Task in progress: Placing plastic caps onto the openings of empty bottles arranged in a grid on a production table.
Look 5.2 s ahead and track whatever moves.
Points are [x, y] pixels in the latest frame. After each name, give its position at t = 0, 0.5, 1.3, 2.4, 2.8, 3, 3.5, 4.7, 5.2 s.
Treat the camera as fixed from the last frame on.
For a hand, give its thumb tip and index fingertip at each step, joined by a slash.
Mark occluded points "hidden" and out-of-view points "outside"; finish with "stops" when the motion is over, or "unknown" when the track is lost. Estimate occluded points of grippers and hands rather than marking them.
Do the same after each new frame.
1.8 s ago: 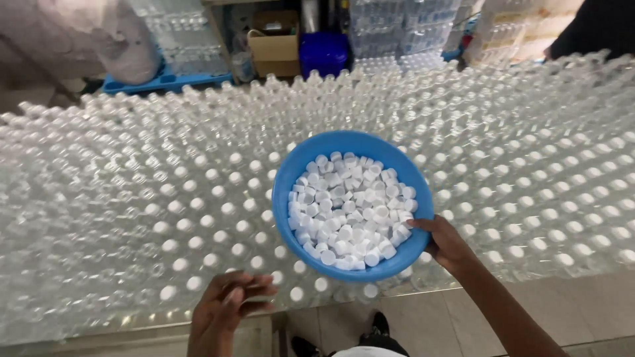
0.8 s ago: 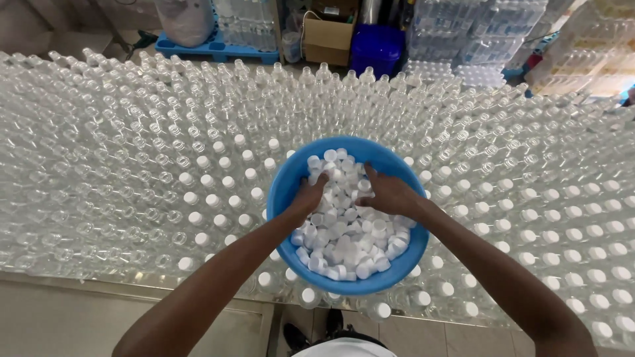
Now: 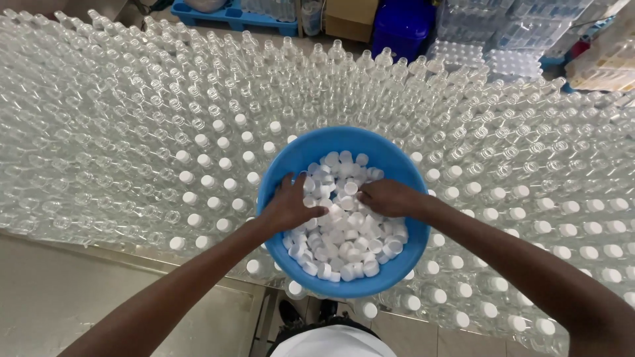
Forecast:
blue bowl of caps: [343, 211] [343, 211] [343, 211] [364, 198] [373, 185] stops
handful of white caps: hidden [321, 189] [320, 189] [288, 177] [262, 195] [274, 203] [281, 229] [85, 343] [120, 267]
white bottle cap: hidden hidden hidden hidden hidden hidden [258, 207] [172, 191] [168, 191]
left hand: [333, 206]/[306, 176] [312, 177]/[302, 188] [305, 148]/[329, 160] [288, 154]/[291, 146] [264, 173]/[269, 165] [281, 185]/[287, 176] [290, 203]/[301, 202] [60, 329]/[79, 318] [98, 253]/[114, 247]
right hand: [355, 195]/[359, 194] [346, 185]/[346, 192] [342, 193]/[337, 176] [415, 197]/[410, 184] [420, 190]/[424, 179] [404, 171]/[411, 146] [257, 207]/[258, 201] [168, 199]/[170, 192] [163, 195]/[167, 194]

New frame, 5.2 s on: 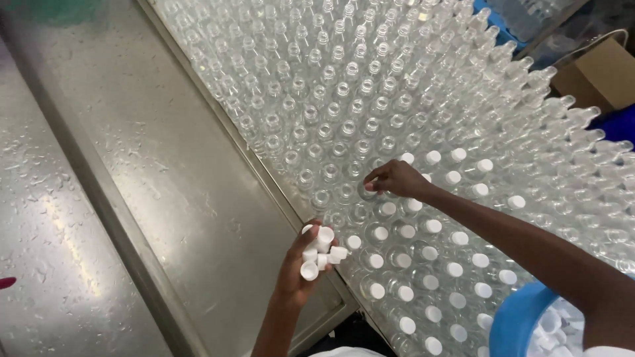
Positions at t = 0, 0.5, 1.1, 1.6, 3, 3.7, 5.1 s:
handful of white caps: [320, 252] [331, 259] [299, 273] [283, 281] [302, 267] [285, 272] [288, 279]
white bottle cap: hidden [340, 233] [359, 212] stops
white bottle cap: hidden hidden hidden hidden [334, 238] [334, 219] [346, 207]
left hand: [316, 228]/[320, 224] [333, 234]/[335, 231] [294, 248]/[298, 248] [277, 256]/[279, 255] [297, 241]/[300, 241] [281, 251]/[281, 249] [288, 257]/[289, 255]
right hand: [365, 187]/[364, 184] [338, 244]/[331, 220] [363, 217]/[353, 204] [355, 215]/[356, 201] [327, 249]/[325, 226] [350, 206]/[343, 211] [351, 217]/[341, 202]

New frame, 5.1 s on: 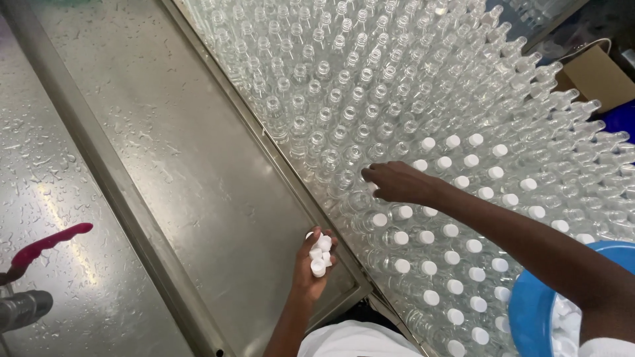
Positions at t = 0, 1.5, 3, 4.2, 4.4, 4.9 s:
handful of white caps: [319, 254] [319, 253] [304, 265] [341, 255] [344, 257] [319, 267]
white bottle cap: [371, 187] [363, 199] stops
left hand: [320, 232]/[319, 232] [317, 227]/[317, 231] [300, 245]/[300, 245] [335, 222]/[344, 220] [340, 224]/[348, 221] [310, 245]/[317, 240]
right hand: [377, 197]/[367, 182] [360, 204]/[356, 199] [398, 147]/[395, 137] [357, 264]/[348, 249] [349, 279]/[344, 262] [378, 182]/[366, 183]

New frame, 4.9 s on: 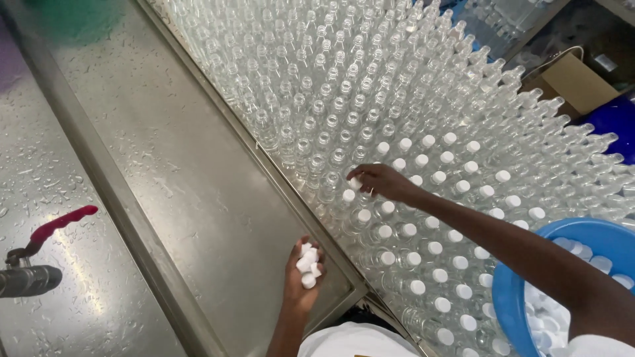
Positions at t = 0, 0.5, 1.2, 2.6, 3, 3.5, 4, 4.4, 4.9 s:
handful of white caps: [309, 265] [274, 277] [299, 260] [300, 277] [298, 272] [299, 263] [317, 269] [327, 273] [298, 269]
white bottle cap: [354, 182] [354, 171] [355, 169] hidden hidden hidden [354, 170] stops
white bottle cap: hidden hidden hidden hidden hidden hidden [325, 243] [353, 197] [433, 115]
left hand: [299, 244]/[306, 240] [262, 259]/[268, 255] [288, 240]/[297, 235] [298, 256]/[308, 245] [297, 250]/[306, 241] [298, 241]/[307, 232] [315, 241]/[330, 234] [326, 245]/[342, 241] [293, 250]/[303, 244]
right hand: [357, 179]/[348, 182] [350, 179]/[349, 165] [350, 168]/[351, 170] [332, 184]/[328, 172] [330, 176]/[325, 177] [330, 176]/[326, 176] [330, 249]/[316, 238] [358, 205]/[346, 200] [428, 115]/[425, 113]

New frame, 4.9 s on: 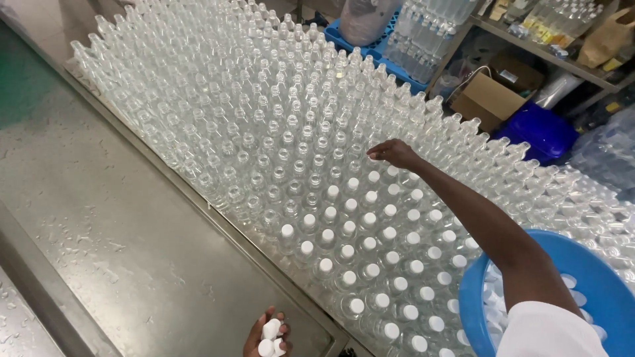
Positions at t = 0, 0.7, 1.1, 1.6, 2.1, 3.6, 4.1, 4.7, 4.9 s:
handful of white caps: [271, 338] [282, 323] [298, 314] [314, 325] [286, 327] [316, 317] [327, 324] [264, 317] [265, 324]
white bottle cap: hidden hidden hidden [309, 302] [373, 158] [394, 154] stops
white bottle cap: hidden hidden hidden hidden hidden hidden [331, 295] [357, 164] [356, 164]
left hand: [263, 318]/[272, 308] [274, 300]/[283, 295] [285, 287]/[303, 276] [297, 287]/[318, 286] [283, 301]/[292, 291] [304, 287]/[325, 275] [316, 286]/[329, 287] [256, 290]/[269, 279] [256, 297]/[268, 286]
right hand: [370, 155]/[367, 153] [371, 156]/[369, 157] [330, 219]/[324, 218] [312, 306]/[290, 283] [370, 165]/[368, 156] [341, 232]/[329, 218] [335, 301]/[329, 297] [355, 168]/[354, 161] [352, 162]/[352, 163]

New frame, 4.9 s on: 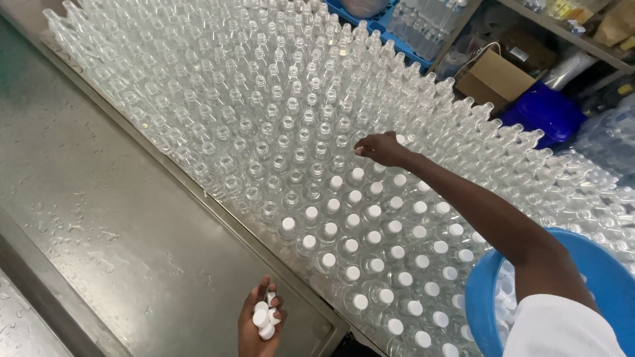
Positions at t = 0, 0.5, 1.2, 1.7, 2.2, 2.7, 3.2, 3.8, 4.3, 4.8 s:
handful of white caps: [265, 317] [278, 315] [330, 330] [309, 323] [279, 314] [284, 300] [294, 300] [324, 296] [257, 321] [261, 310]
white bottle cap: hidden hidden [328, 299] [355, 171] [361, 130] stops
white bottle cap: hidden hidden hidden hidden hidden hidden hidden [322, 273] [388, 120] [381, 124]
left hand: [256, 290]/[267, 279] [274, 290]/[280, 277] [319, 289]/[327, 308] [297, 291]/[315, 286] [273, 300]/[277, 289] [277, 287]/[284, 277] [289, 281]/[293, 274] [311, 279]/[320, 277] [246, 305]/[252, 306] [248, 290]/[254, 290]
right hand: [355, 150]/[355, 150] [355, 151]/[352, 151] [331, 301]/[324, 294] [351, 179]/[347, 167] [356, 133]/[359, 128] [357, 132]/[352, 134] [345, 155]/[342, 142] [331, 275]/[310, 268] [385, 120]/[385, 118] [376, 126]/[373, 121]

